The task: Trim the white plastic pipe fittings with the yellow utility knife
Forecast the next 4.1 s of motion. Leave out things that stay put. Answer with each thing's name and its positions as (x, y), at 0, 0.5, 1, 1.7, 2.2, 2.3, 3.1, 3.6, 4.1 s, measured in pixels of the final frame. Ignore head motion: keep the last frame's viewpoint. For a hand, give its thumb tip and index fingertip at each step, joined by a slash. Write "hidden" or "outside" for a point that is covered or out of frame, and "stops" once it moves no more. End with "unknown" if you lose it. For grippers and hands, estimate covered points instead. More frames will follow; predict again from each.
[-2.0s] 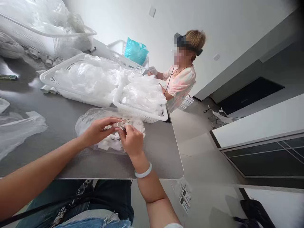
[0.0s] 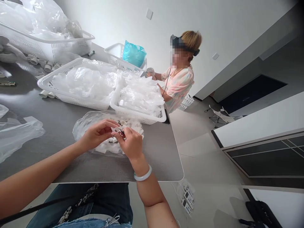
white plastic pipe fitting: (115, 130) (115, 128) (116, 128) (116, 129) (117, 130) (117, 130) (115, 127) stops
left hand: (114, 133)/(116, 131) (114, 130)/(117, 124) (114, 130)/(120, 125) (113, 129)/(120, 123) (114, 130)/(121, 125) (114, 130)/(121, 125) (115, 131)/(119, 124) (116, 128)/(114, 123) (114, 126)/(114, 124)

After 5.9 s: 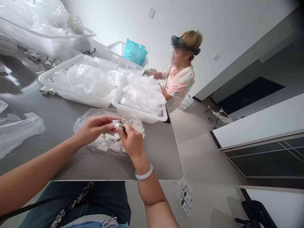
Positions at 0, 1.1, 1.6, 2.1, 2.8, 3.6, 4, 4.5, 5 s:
yellow utility knife: (127, 135) (126, 135) (126, 134) (127, 136) (129, 145) (126, 135) (132, 134) (128, 135) (127, 134)
right hand: (115, 129)/(122, 135) (113, 130)/(122, 134) (114, 130)/(123, 136) (113, 129)/(122, 136) (116, 128)/(121, 139) (114, 128)/(122, 136) (122, 127)/(125, 137) (117, 130)/(122, 135) (116, 129)/(123, 136)

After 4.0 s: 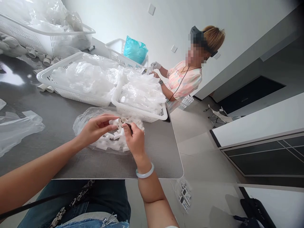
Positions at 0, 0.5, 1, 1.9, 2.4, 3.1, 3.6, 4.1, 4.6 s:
yellow utility knife: (132, 132) (127, 134) (127, 133) (126, 135) (127, 133) (126, 134) (127, 130) (129, 144) (140, 138)
right hand: (122, 125)/(125, 136) (116, 128)/(122, 133) (115, 127)/(122, 135) (113, 128)/(120, 135) (114, 130)/(122, 133) (111, 129)/(121, 135) (116, 126)/(122, 134) (118, 121)/(121, 136) (126, 131)/(127, 131)

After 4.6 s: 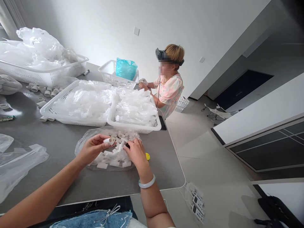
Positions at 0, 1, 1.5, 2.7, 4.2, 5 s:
white plastic pipe fitting: (108, 141) (102, 135) (111, 143) (111, 142) (107, 151) (95, 143)
left hand: (109, 143)/(110, 140) (102, 136)/(104, 133) (108, 141)/(110, 141) (108, 144)/(110, 143) unknown
right hand: (125, 146)/(126, 147) (110, 143)/(104, 140) (116, 140)/(111, 132) (113, 145)/(109, 134) (111, 164)/(106, 168) (107, 157)/(96, 146)

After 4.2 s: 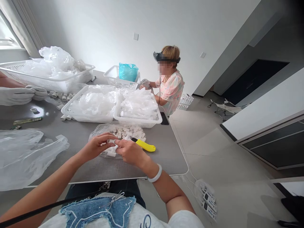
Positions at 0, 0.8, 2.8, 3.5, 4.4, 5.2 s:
white plastic pipe fitting: (114, 141) (104, 133) (111, 104) (114, 111) (131, 112) (129, 110)
small translucent plastic bag: hidden hidden (87, 92) (103, 106) (112, 123) (111, 123)
right hand: (118, 151)/(115, 155) (114, 145)/(105, 136) (108, 104)/(106, 101) (113, 112)/(111, 110) (133, 111)/(132, 110) (126, 109)/(128, 105)

